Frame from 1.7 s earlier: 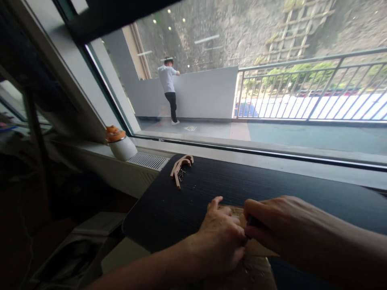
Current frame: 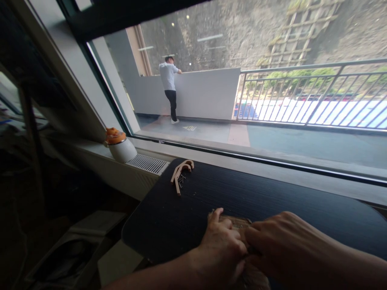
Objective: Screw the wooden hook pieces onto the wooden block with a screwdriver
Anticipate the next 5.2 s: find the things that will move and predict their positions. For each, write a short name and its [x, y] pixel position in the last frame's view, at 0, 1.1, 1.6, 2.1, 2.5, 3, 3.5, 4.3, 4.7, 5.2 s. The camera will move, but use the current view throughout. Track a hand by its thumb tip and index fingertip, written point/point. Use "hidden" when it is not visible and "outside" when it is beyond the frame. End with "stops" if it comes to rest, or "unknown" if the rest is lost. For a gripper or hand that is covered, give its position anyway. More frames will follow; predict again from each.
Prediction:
left hand: [249, 263]/[240, 260] [246, 260]/[242, 260] [247, 259]/[245, 257] [248, 262]/[244, 259] [245, 259]/[242, 258] [248, 260]/[248, 257] [247, 262]/[241, 262] [253, 265]/[245, 260] [255, 265]/[242, 264] [253, 265]/[243, 264]
right hand: [263, 248]/[257, 260] [259, 249]/[253, 258] [258, 251]/[247, 261] unknown

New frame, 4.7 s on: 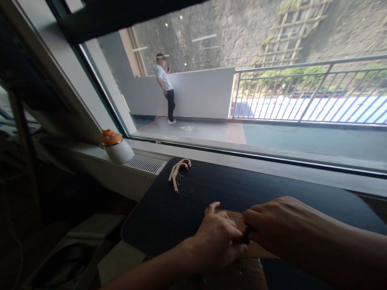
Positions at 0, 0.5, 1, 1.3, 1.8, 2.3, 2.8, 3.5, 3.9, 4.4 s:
left hand: [247, 251]/[235, 251] [245, 251]/[236, 252] [244, 252]/[237, 252] [246, 252]/[237, 254] [244, 251]/[237, 253] [244, 251]/[238, 253] [243, 250]/[237, 252] [243, 250]/[234, 252] [242, 250]/[236, 254] [236, 250]/[241, 243]
right hand: [260, 228]/[258, 241] [256, 236]/[250, 243] [264, 240]/[257, 246] [260, 236]/[253, 243] [263, 233]/[253, 239] [261, 232]/[254, 238] [257, 231]/[257, 239] [257, 234]/[256, 239] [258, 233]/[256, 240] [256, 239]/[246, 243]

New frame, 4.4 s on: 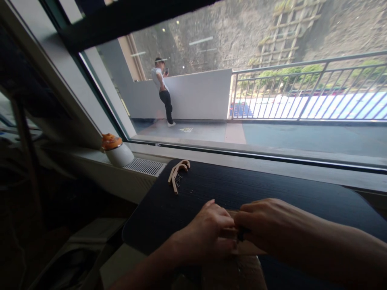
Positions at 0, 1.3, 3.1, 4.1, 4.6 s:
left hand: [234, 247]/[238, 239] [226, 247]/[233, 230] [237, 255]/[232, 246] stops
right hand: [252, 235]/[242, 239] [244, 239]/[230, 246] unknown

